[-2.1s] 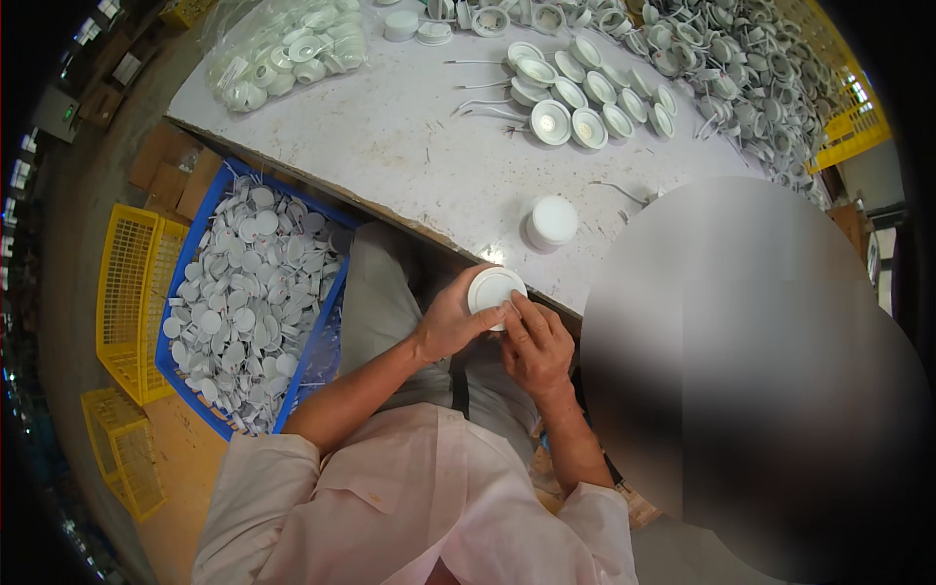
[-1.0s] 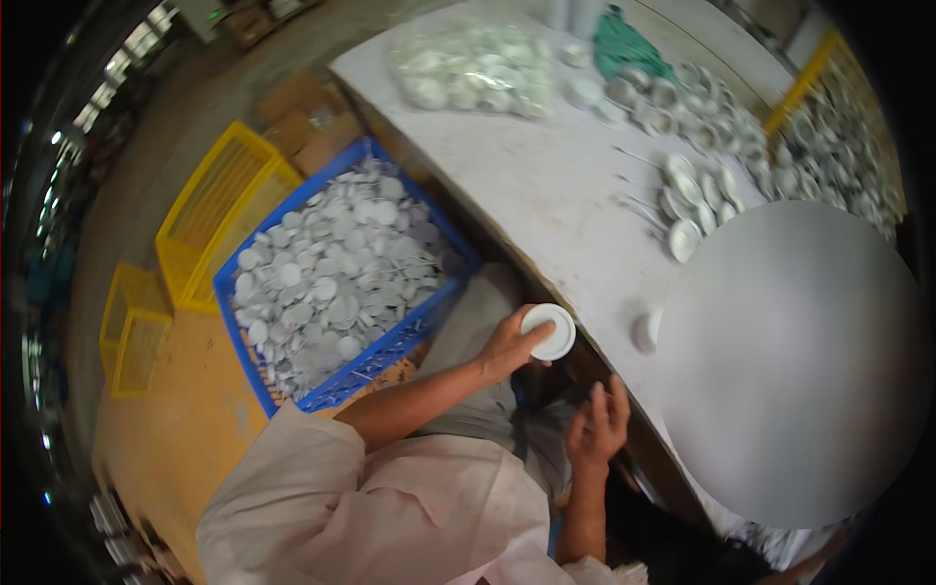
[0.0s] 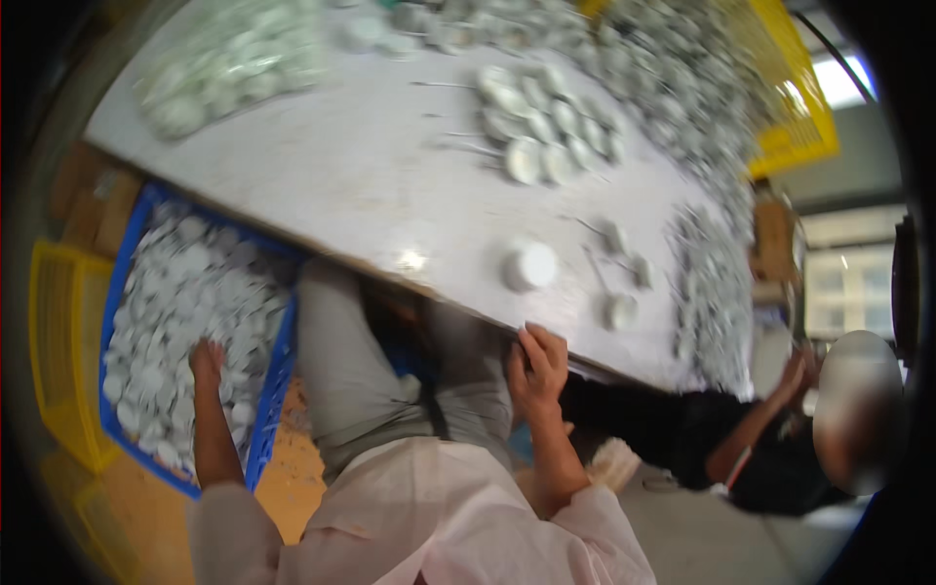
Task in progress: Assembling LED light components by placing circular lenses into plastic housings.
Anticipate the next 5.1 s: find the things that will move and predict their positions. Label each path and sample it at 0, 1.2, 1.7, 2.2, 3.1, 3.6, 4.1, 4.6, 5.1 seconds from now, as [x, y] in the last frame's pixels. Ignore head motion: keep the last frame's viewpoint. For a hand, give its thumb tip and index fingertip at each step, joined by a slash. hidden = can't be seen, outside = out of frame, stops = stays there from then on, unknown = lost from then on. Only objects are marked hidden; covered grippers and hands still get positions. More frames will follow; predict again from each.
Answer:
white round LED housing with wire: [620, 312] [485, 400] [465, 383] [461, 374] [481, 346] [479, 354] [484, 355] [336, 310] [163, 301]
frosted circular lens: hidden hidden [530, 252] [555, 269] [493, 352] [490, 360] [494, 362] [337, 314] [164, 301]
left hand: [199, 338]/[205, 336] [489, 445]/[492, 378] [471, 428]/[466, 363] [473, 417]/[465, 356] [503, 373]/[488, 328] [491, 365]/[485, 330] [488, 359]/[485, 334] [341, 319]/[335, 303] [174, 297]/[172, 297]
right hand: [522, 354]/[523, 333] [502, 429]/[513, 381] [541, 259]/[549, 254] [570, 272]/[567, 278] [508, 380]/[510, 367] [501, 385]/[504, 375] [507, 387]/[507, 379] [611, 322]/[651, 314] [636, 327]/[661, 325]

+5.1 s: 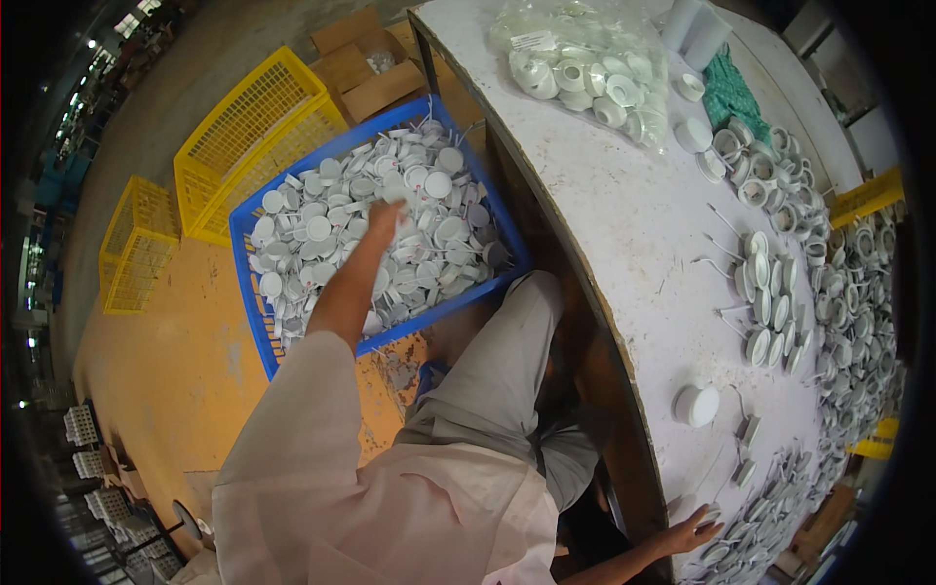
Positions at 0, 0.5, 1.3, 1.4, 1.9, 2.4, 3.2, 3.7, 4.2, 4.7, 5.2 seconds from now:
white round LED housing with wire: [708, 516] [631, 461] [600, 452] [600, 453] [607, 458] [618, 453] [634, 434] [626, 437] [622, 439] [611, 433] [505, 295]
frosted circular lens: hidden hidden [696, 392] [696, 393] [696, 406] [699, 426] [623, 440] [612, 426] [607, 427] [595, 421] [500, 291]
left hand: [404, 201]/[399, 200] [561, 431]/[601, 383] [565, 471]/[597, 418] [567, 470]/[597, 418] [573, 472]/[603, 424] [583, 470]/[611, 420] [611, 452]/[626, 398] [604, 449]/[621, 401] [601, 437]/[616, 402] [598, 417]/[602, 400] [493, 286]/[501, 283]
right hand: [708, 508]/[722, 521] [605, 472]/[655, 449] [705, 400]/[703, 396] [708, 403]/[705, 398] [704, 417]/[701, 416] [702, 436]/[700, 436] [631, 450]/[626, 450] [620, 443]/[619, 445] [616, 437]/[619, 441] [608, 439]/[613, 444] [728, 465]/[736, 477]

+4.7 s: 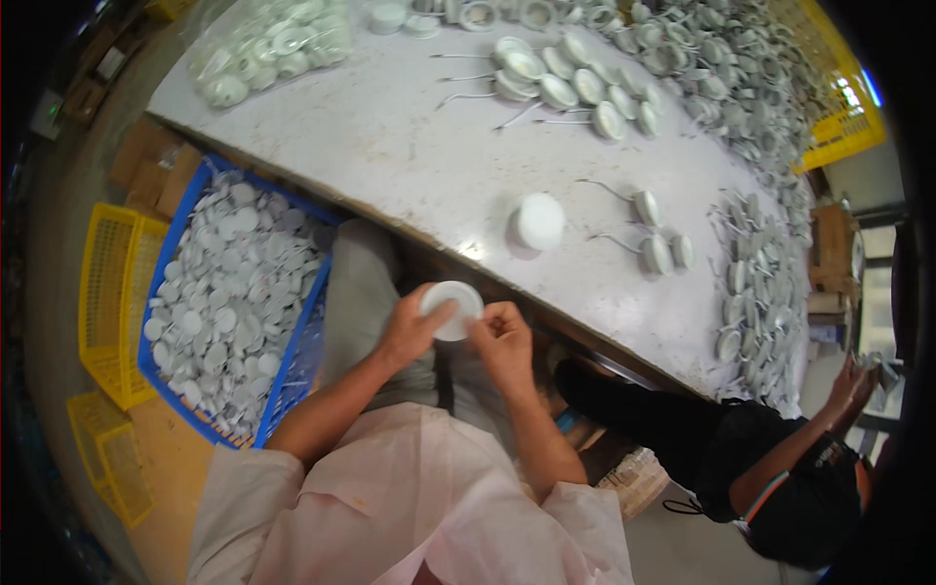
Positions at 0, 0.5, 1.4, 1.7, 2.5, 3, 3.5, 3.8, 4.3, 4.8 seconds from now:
white round LED housing with wire: [450, 310] [310, 266] hidden hidden hidden hidden hidden hidden hidden hidden
white round LED housing with wire: [657, 253] [666, 259] [655, 298] [458, 307] [450, 323] [461, 299] [458, 303] [453, 306] [465, 314] [301, 264]
frosted circular lens: [450, 310] [310, 266] hidden hidden hidden hidden hidden hidden hidden hidden
frosted circular lens: hidden hidden hidden hidden [538, 227] [522, 283] [459, 297] [455, 301] [464, 309] [304, 264]
left hand: [448, 304]/[447, 287] [299, 267]/[309, 260] [266, 249]/[271, 243] [452, 362]/[470, 286] [458, 357]/[454, 291] [472, 335]/[465, 266] [472, 316]/[457, 267] [462, 311]/[453, 270] [464, 315]/[463, 278] [297, 258]/[299, 256]
right hand: [478, 317]/[490, 318] [655, 254]/[680, 259] [653, 311]/[687, 302] [477, 336]/[505, 281] [552, 238]/[546, 254] [532, 284]/[528, 281] [474, 298]/[485, 293] [468, 300]/[480, 297] [475, 304]/[491, 309] [656, 300]/[670, 274]

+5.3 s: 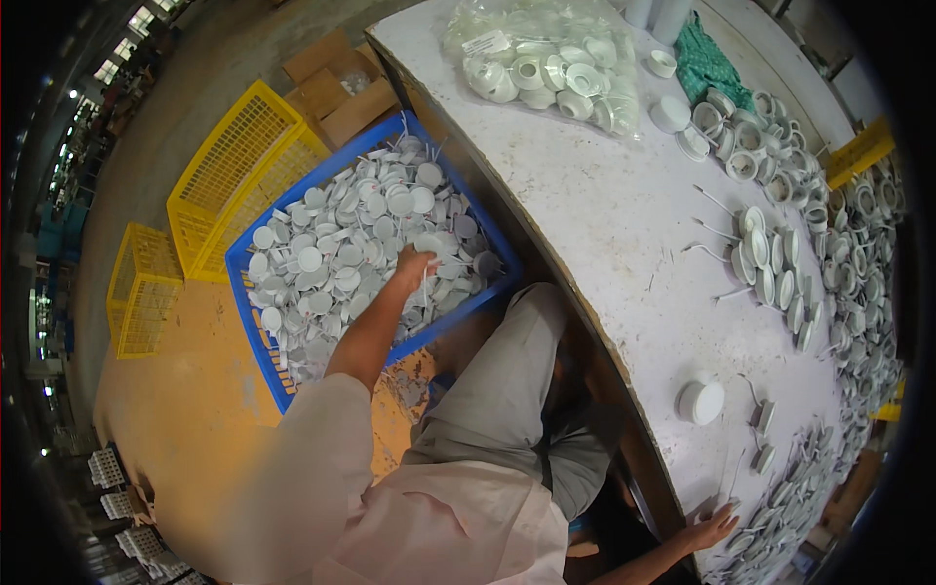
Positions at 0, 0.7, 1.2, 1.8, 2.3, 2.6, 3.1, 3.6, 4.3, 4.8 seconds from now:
white round LED housing with wire: [727, 512] [662, 479] [626, 487] [628, 485] [625, 482] [632, 483] [653, 478] [650, 479] [643, 474] [608, 436]
frosted circular lens: hidden hidden [699, 389] [700, 397] [706, 400] [715, 424] [647, 450] [617, 436] [603, 433] [594, 417]
left hand: [434, 253]/[430, 245] [584, 474]/[637, 417] [572, 474]/[606, 421] [577, 470]/[608, 423] [576, 472]/[607, 424] [580, 470]/[612, 420] [604, 462]/[635, 406] [611, 453]/[627, 410] [607, 436]/[615, 411] [596, 404]/[601, 390]
right hand: [730, 507]/[735, 515] [597, 472]/[649, 444] [709, 402]/[719, 394] [710, 401]/[707, 397] [718, 403]/[716, 396] [717, 434]/[717, 434] [651, 452]/[652, 450] [619, 442]/[634, 435] [613, 435]/[621, 441] [615, 442]/[625, 436]

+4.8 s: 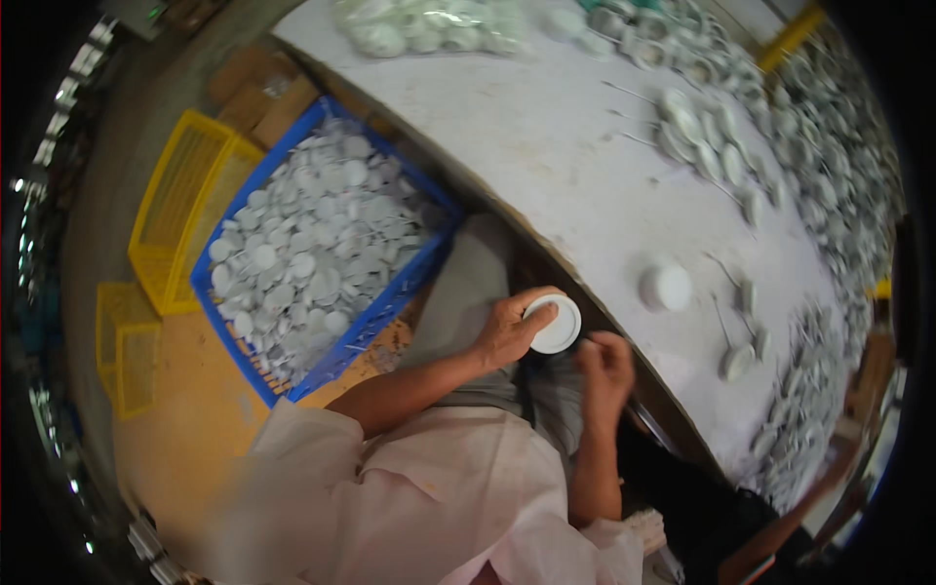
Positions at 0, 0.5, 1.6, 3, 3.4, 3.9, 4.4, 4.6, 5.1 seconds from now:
white round LED housing with wire: [551, 323] [334, 222] hidden hidden hidden hidden hidden hidden hidden
white round LED housing with wire: [737, 361] [735, 335] [598, 385] [568, 350] [592, 339] [574, 329] [575, 339] stops
frosted circular lens: [551, 323] [334, 222] hidden hidden hidden hidden hidden hidden hidden
frosted circular lens: hidden hidden hidden [677, 312] [626, 345] [603, 344] [568, 332] stops
left hand: [549, 309]/[553, 296] [343, 245]/[337, 237] [565, 411]/[596, 341] [551, 382]/[558, 316] [575, 375]/[584, 302] [566, 361]/[566, 289] [571, 355]/[571, 305] [568, 348]/[570, 304] [562, 343]/[571, 310]
right hand: [585, 347]/[594, 338] [718, 345]/[746, 349] [572, 408]/[613, 360] [687, 321]/[683, 325] [635, 349]/[640, 342] [613, 346]/[607, 349] [576, 338]/[589, 341] [573, 337]/[587, 342] [567, 339]/[578, 347]

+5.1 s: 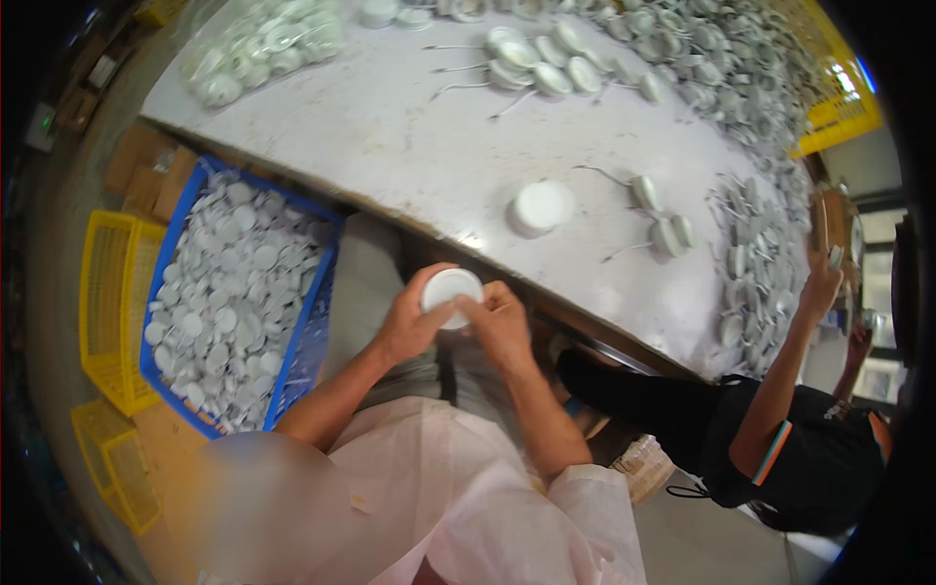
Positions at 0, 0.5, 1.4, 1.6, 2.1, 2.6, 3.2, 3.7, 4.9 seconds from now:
white round LED housing with wire: [452, 297] [301, 278] hidden hidden hidden hidden hidden hidden hidden
white round LED housing with wire: [665, 237] [670, 242] [643, 271] [543, 268] [439, 291] [442, 306] [458, 288] [460, 294] [430, 290]
frosted circular lens: [452, 297] [301, 278] hidden hidden hidden hidden hidden hidden hidden
frosted circular lens: hidden hidden hidden hidden [549, 199] [559, 210] [529, 263] [461, 289] [442, 288]
left hand: [451, 303]/[451, 270] [294, 271]/[297, 268] [323, 257]/[324, 246] [453, 333]/[454, 265] [462, 319]/[440, 257] [458, 335]/[441, 274] [475, 315]/[458, 250] [469, 321]/[460, 257] [441, 279]/[441, 258]
right hand: [458, 298]/[474, 303] [662, 246]/[694, 256] [639, 288]/[671, 275] [531, 302]/[579, 258] [560, 227]/[575, 215] [571, 215]/[568, 231] [537, 272]/[538, 268] [477, 295]/[487, 283] [456, 297]/[467, 283]

